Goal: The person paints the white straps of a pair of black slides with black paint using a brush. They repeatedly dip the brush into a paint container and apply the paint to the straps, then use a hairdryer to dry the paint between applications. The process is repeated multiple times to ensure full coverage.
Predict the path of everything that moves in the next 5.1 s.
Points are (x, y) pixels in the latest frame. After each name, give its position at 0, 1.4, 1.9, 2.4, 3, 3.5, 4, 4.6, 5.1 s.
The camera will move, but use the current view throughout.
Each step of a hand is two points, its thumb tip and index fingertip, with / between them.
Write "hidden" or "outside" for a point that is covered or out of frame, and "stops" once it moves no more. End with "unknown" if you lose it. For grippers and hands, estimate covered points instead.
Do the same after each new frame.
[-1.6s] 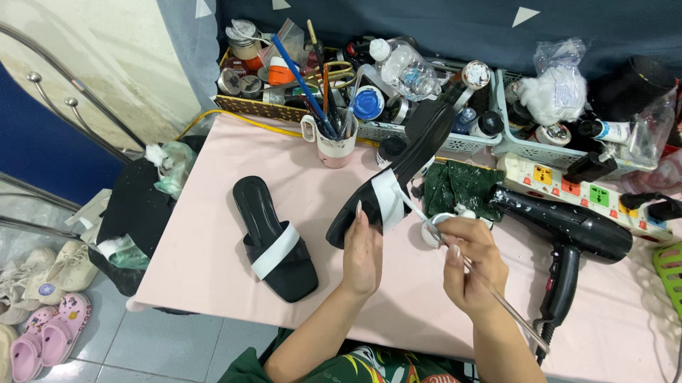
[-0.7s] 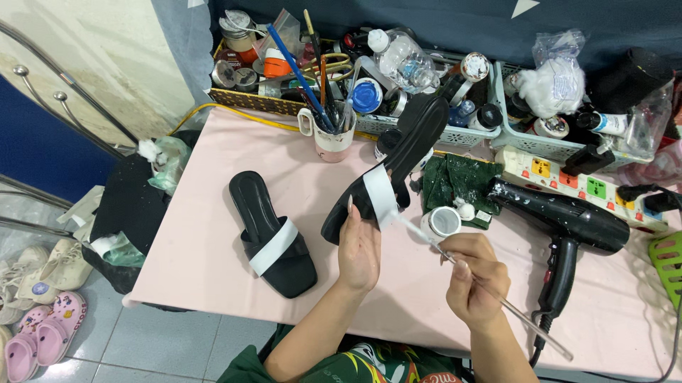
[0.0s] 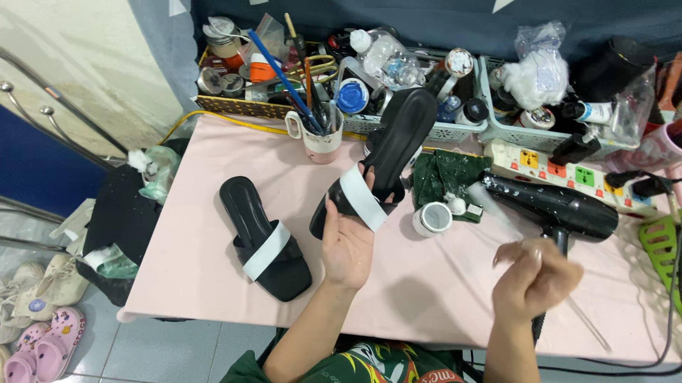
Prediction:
black slide sandal with white strap: (375, 170) (379, 182) (376, 186) (377, 186) (377, 188) (377, 182) (374, 186) (373, 182) (360, 179)
thin silver paintbrush: (538, 266) (450, 190) stops
black hairdryer: (554, 211) (584, 218) (580, 224) (580, 231) (575, 248) (559, 282) (570, 265) (569, 243) (560, 278)
left hand: (328, 200)/(353, 170) (382, 247)/(381, 231) (377, 249)/(377, 235) (370, 248)/(366, 256) (348, 246)/(364, 224) (311, 216)/(369, 191) (339, 240)/(367, 220) (348, 249)/(368, 224) (293, 216)/(354, 179)
right hand: (527, 251)/(530, 250) (557, 268)/(589, 256) (555, 252)/(584, 231) (563, 262)/(588, 242) (570, 249)/(597, 232) (574, 250)/(601, 234) (578, 245)/(604, 231) (581, 232)/(608, 219) (585, 236)/(610, 225)

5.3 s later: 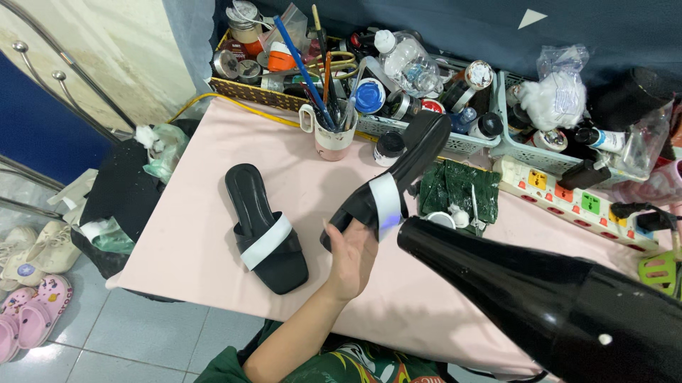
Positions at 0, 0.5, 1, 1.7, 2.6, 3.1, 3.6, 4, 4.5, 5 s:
black slide sandal with white strap: (388, 183) (396, 195) (395, 191) (396, 183) (396, 197) (385, 200) (384, 206) (367, 208) (359, 212) (343, 206)
black hairdryer: (559, 303) (595, 272) (593, 268) (565, 321) (592, 270) (594, 231) (568, 239) stops
left hand: (328, 224)/(382, 196) (376, 263)/(387, 241) (370, 264)/(383, 239) (314, 219)/(382, 192) (371, 270)/(382, 242) (348, 266)/(373, 240) (371, 257)/(373, 254) (354, 244)/(355, 235) (351, 241)/(358, 232) (322, 223)/(343, 212)
right hand: (601, 260)/(629, 251) (603, 260)/(628, 252) (601, 254)/(627, 247) (602, 262)/(627, 257) (599, 260)/(620, 259) (565, 268)/(589, 265) (553, 261)/(556, 255) (415, 222)/(396, 216) (415, 170)/(415, 150) (374, 116)/(361, 88)

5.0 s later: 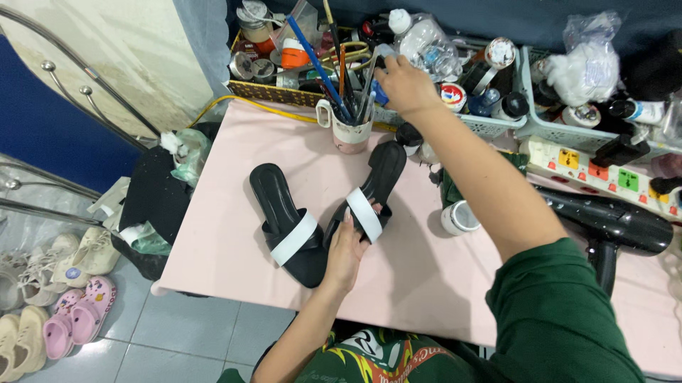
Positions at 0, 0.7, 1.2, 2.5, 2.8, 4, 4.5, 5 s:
thin silver paintbrush: (557, 216) (557, 216) (557, 216) (557, 216) (557, 216) (557, 216) (672, 204) (406, 83)
black paint jar: hidden (438, 200) (474, 222) (462, 272) (459, 258) (450, 255) (450, 242) (450, 242)
blue-topped jar lid: (380, 91) (460, 194) (501, 222) (487, 269) (472, 254) hidden (542, 242) (542, 242)
bunch of blue and orange paintbrushes: (334, 78) (334, 78) (334, 78) (334, 78) (334, 78) (334, 78) (334, 78) (332, 53)
left hand: (344, 216)/(365, 203) (445, 215)/(414, 165) (457, 197)/(474, 225) (466, 239)/(459, 287) (448, 231)/(461, 278) (457, 282)/(445, 236) (424, 257)/(419, 210) (349, 101)/(348, 81)
right hand: (392, 102)/(378, 72) (470, 179)/(459, 168) (488, 230)/(498, 200) (511, 288)/(509, 298) (504, 283)/(498, 243) (506, 240)/(517, 236) (589, 210)/(601, 199) (416, 93)/(412, 86)

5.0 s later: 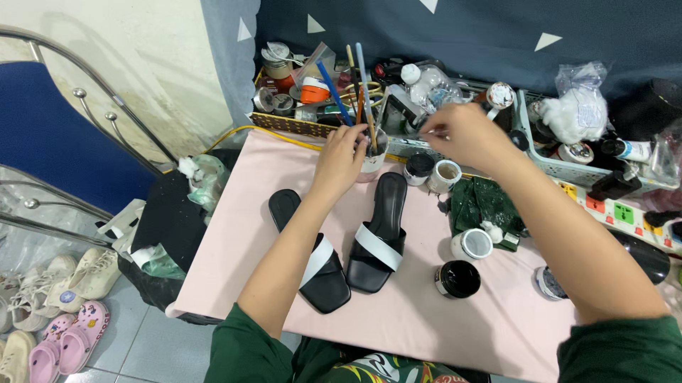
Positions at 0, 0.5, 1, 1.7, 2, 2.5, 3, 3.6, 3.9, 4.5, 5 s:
thin silver paintbrush: (428, 134) (380, 116) (379, 118) (379, 118) (376, 124) (377, 121) (370, 126) (370, 118) (367, 119) (369, 124) (372, 123)
bunch of blue and orange paintbrushes: (353, 102) (353, 95) (357, 87) (348, 85) (350, 99) (355, 94) (347, 100) stops
left hand: (366, 143)/(365, 126) (370, 134)/(363, 114) (378, 112)/(376, 98) (374, 107)/(368, 98) (350, 106)/(313, 93) (373, 90)/(362, 79) (358, 99)/(355, 91) stops
right hand: (427, 139)/(424, 133) (393, 132)/(392, 130) (389, 118)/(386, 115) (389, 121)/(388, 120) (391, 119)/(391, 114) (389, 125)/(392, 120) (377, 124)/(389, 117) (374, 116)/(389, 112) (372, 120)/(384, 115) (377, 128)/(383, 123) (380, 120)/(389, 115)

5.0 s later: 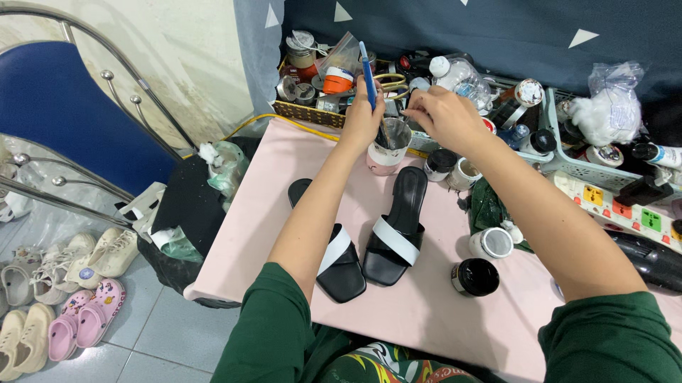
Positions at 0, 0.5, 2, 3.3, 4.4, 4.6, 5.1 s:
thin silver paintbrush: (401, 117) (398, 117) (402, 126) (576, 231) (586, 231) (583, 231) (625, 226)
bunch of blue and orange paintbrushes: (371, 94) (371, 93) (370, 94) (383, 104) stops
left hand: (382, 94)/(376, 83) (383, 94)/(376, 84) (381, 96)/(374, 86) (420, 120)/(396, 95) (487, 205)/(496, 190) (490, 204)/(496, 191) (483, 207)/(493, 192)
right hand: (406, 114)/(415, 109) (401, 123)/(412, 119) (405, 125)/(416, 119) (586, 222)/(590, 225) (585, 237)/(590, 233) (576, 235)/(583, 231) (626, 216)/(626, 222)

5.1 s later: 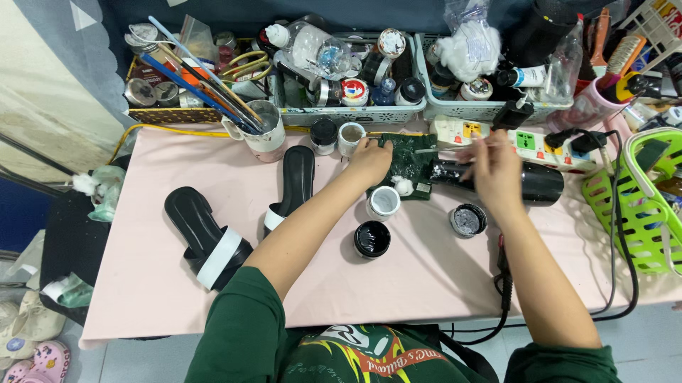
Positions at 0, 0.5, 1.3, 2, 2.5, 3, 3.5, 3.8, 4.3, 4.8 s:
thin silver paintbrush: (477, 149) (480, 147) (515, 216) (522, 239) (515, 239) (497, 249) (493, 243) (506, 243) (517, 239) (497, 240)
black paint jar: (371, 239) (371, 239) (374, 240) (421, 240) (425, 233) stops
left hand: (379, 161)/(385, 144) (378, 164)/(395, 138) (374, 276)/(353, 214) (423, 259)/(402, 223) (428, 252)/(407, 220) (426, 255)/(405, 218) stops
right hand: (476, 139)/(478, 145) (494, 132)/(495, 140) (529, 218)/(516, 218) (514, 229)/(516, 237) (504, 226)/(504, 231) (486, 237)/(485, 242) (483, 233)/(480, 239) (502, 232)/(501, 242) (530, 233)/(527, 242) (493, 231)/(491, 239)

